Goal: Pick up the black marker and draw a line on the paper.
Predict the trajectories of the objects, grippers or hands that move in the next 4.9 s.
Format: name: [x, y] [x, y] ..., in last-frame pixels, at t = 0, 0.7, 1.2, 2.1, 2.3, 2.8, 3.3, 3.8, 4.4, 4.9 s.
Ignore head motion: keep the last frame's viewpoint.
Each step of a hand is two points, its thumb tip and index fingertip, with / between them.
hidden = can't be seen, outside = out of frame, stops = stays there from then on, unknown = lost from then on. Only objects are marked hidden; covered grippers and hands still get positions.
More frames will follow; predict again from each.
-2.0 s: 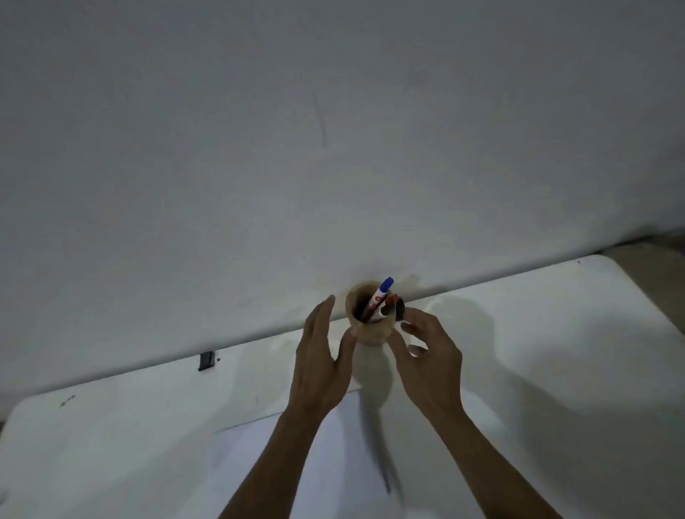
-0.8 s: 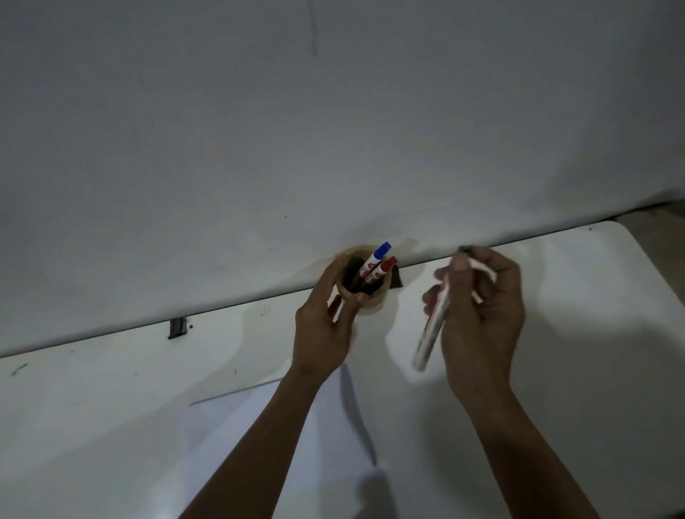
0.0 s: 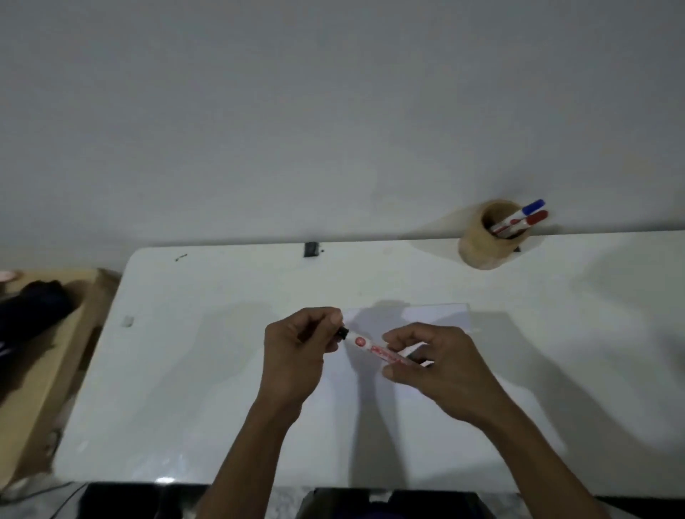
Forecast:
black marker: [375, 349] [341, 327] [387, 306] [364, 309] [363, 306] [359, 308] [360, 309] [361, 310] [379, 305] [385, 291]
black marker cap: [340, 333] [298, 347] [276, 294] [282, 294] [282, 294] [282, 294] [282, 294] [282, 294] [282, 295] [288, 301]
left hand: [337, 320]/[344, 319] [296, 349]/[299, 359] [279, 295]/[277, 294] [334, 371]/[322, 338] [333, 371]/[321, 336] [331, 370]/[318, 333] [331, 368]/[317, 333] [332, 368]/[317, 333] [285, 297]/[280, 275] [286, 303]/[288, 304]
right hand: [383, 370]/[384, 345] [329, 322]/[322, 327] [376, 302]/[370, 304] [336, 317]/[342, 311] [332, 310]/[343, 310] [329, 309]/[340, 309] [329, 312]/[342, 313] [329, 313]/[341, 313] [351, 308]/[357, 298] [369, 288]/[367, 288]

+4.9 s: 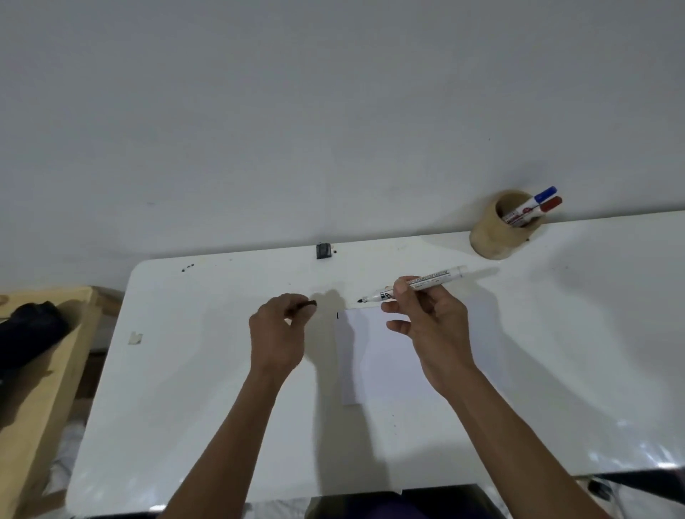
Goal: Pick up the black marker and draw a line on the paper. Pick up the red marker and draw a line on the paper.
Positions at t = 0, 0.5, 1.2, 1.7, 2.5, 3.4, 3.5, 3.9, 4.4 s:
black marker: [413, 286] [393, 295] [466, 287] [494, 266] [529, 196] [524, 206] stops
red marker: [537, 212] [537, 212] [537, 212] [537, 212] [537, 212] [537, 215] [543, 209] [629, 213] [479, 298]
black marker cap: [308, 304] [324, 319] [406, 292] [489, 235] [563, 171] [544, 191] stops
red marker cap: [551, 203] [551, 203] [551, 203] [551, 203] [551, 203] [555, 205] [562, 198] [528, 234] [477, 288]
left hand: [308, 306]/[309, 307] [323, 327]/[322, 317] [407, 300]/[412, 293] [500, 243]/[500, 213] [543, 225]/[518, 182] [541, 221]/[536, 180] [538, 224]/[526, 180] [532, 230]/[491, 193] [472, 273]/[472, 263]
right hand: [399, 282]/[395, 284] [371, 295]/[368, 295] [483, 274]/[482, 271] [499, 282]/[499, 266] [556, 173]/[570, 162] [543, 208]/[552, 207] [554, 202]/[560, 201] [676, 153]/[677, 148] [474, 306]/[482, 293]

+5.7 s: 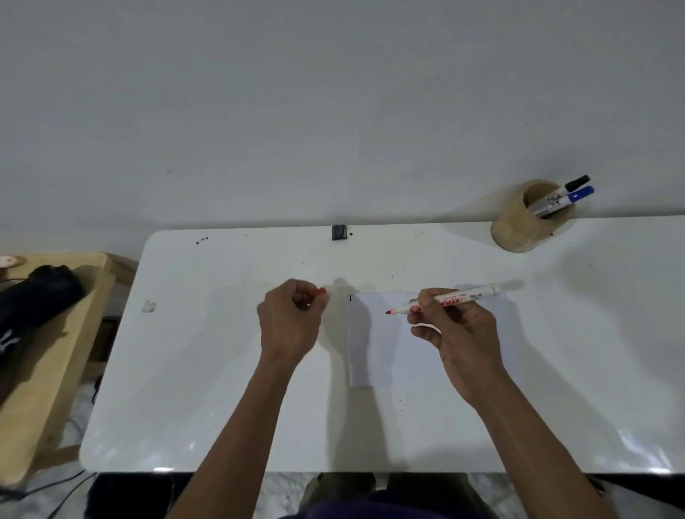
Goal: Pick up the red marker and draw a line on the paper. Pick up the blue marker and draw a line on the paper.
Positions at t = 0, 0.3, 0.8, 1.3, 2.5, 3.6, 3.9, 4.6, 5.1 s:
red marker: [444, 301] [444, 309] [426, 310] [398, 296] [396, 298] [430, 283] [421, 275] [396, 300] [459, 305]
red marker cap: [321, 291] [320, 287] [319, 280] [319, 280] [319, 280] [320, 279] [322, 282] [324, 320] [394, 320]
left hand: [324, 291]/[319, 295] [317, 285]/[316, 284] [341, 325]/[324, 299] [353, 349]/[344, 314] [353, 345]/[343, 313] [320, 279]/[317, 273] [318, 284]/[319, 284] [320, 331]/[321, 319] [393, 328]/[397, 316]
right hand: [424, 298]/[419, 298] [422, 308]/[419, 306] [395, 308]/[407, 308] [368, 295]/[380, 298] [365, 298]/[379, 302] [407, 292]/[428, 276] [414, 270]/[413, 265] [383, 299]/[377, 300] [457, 301]/[446, 301]

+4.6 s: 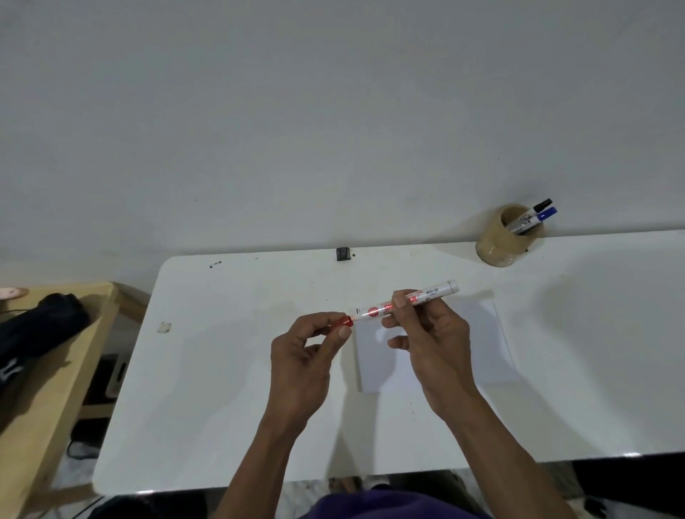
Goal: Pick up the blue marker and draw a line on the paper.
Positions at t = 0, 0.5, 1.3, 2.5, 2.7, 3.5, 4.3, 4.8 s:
red marker: [407, 301] [459, 303] [511, 253] [525, 218] [531, 221] stops
blue marker: [534, 222] [534, 222] [534, 222] [534, 222] [534, 222] [651, 200] [423, 332] [404, 323]
red marker cap: [345, 321] [407, 317] [504, 230] [538, 210] [546, 213] stops
blue marker cap: [547, 213] [547, 213] [547, 213] [547, 213] [547, 213] outside [377, 321] [363, 339]
left hand: [343, 330]/[343, 319] [407, 323]/[410, 313] [526, 232]/[524, 226] [545, 232]/[534, 198] [540, 234]/[537, 197] [539, 237]/[500, 205] [365, 316]/[371, 316] [355, 337]/[362, 344]
right hand: [398, 296]/[392, 298] [460, 295]/[450, 297] [525, 262]/[527, 250] [556, 191]/[555, 189] [553, 214]/[570, 216] [676, 174]/[681, 176] [429, 347]/[440, 332] [392, 321]/[385, 326]

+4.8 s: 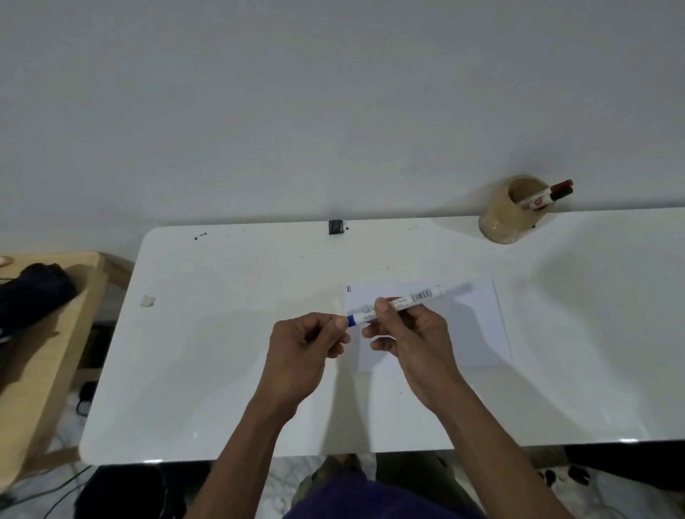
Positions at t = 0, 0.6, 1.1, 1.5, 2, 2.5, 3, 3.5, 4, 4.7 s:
blue marker: [394, 305] [435, 261] [433, 267] [412, 284] [394, 282] [391, 281] [391, 284] [408, 264] [427, 257] [408, 248]
blue marker cap: [349, 321] [315, 278] [318, 269] [318, 269] [318, 269] [318, 269] [318, 269] [318, 269] [318, 269] [332, 273]
left hand: [340, 319]/[348, 326] [318, 279]/[315, 280] [320, 273]/[302, 258] [350, 328]/[333, 304] [353, 335]/[341, 303] [353, 333]/[340, 302] [353, 334]/[340, 302] [355, 331]/[341, 304] [316, 266]/[314, 262] [330, 280]/[332, 272]
right hand: [380, 303]/[373, 308] [421, 263]/[417, 264] [415, 274]/[415, 272] [382, 287]/[385, 282] [365, 285]/[374, 288] [362, 284]/[371, 285] [363, 289]/[372, 291] [376, 270]/[393, 265] [396, 264]/[414, 251] [391, 247]/[386, 250]

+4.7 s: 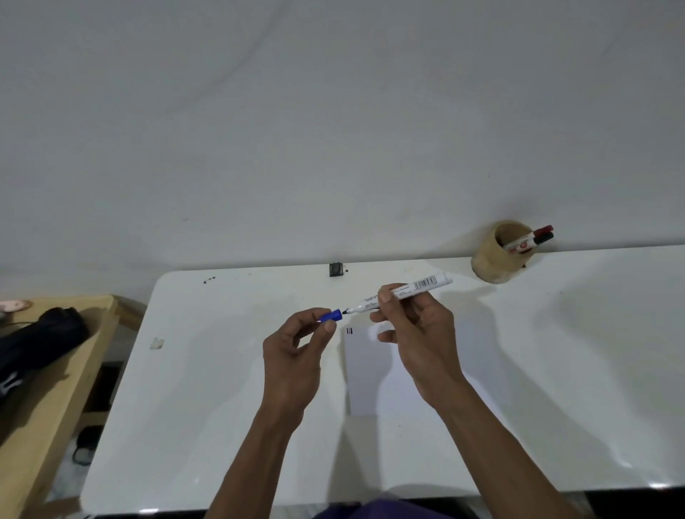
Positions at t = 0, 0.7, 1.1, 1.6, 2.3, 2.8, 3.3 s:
blue marker: [398, 293] [405, 339] [424, 324] [568, 259] [546, 217] [528, 232] [532, 232]
blue marker cap: [331, 316] [349, 343] [395, 300] [579, 232] [565, 203] [534, 227] [537, 228]
left hand: [329, 323]/[331, 315] [346, 349]/[351, 344] [394, 306]/[399, 295] [517, 253]/[502, 237] [538, 249]/[555, 205] [532, 249]/[538, 207] [531, 250]/[516, 214]
right hand: [383, 292]/[380, 294] [386, 336]/[383, 334] [439, 345]/[446, 338] [559, 262]/[597, 213] [559, 203]/[574, 195] [542, 212]/[543, 220] [554, 213]/[550, 213]

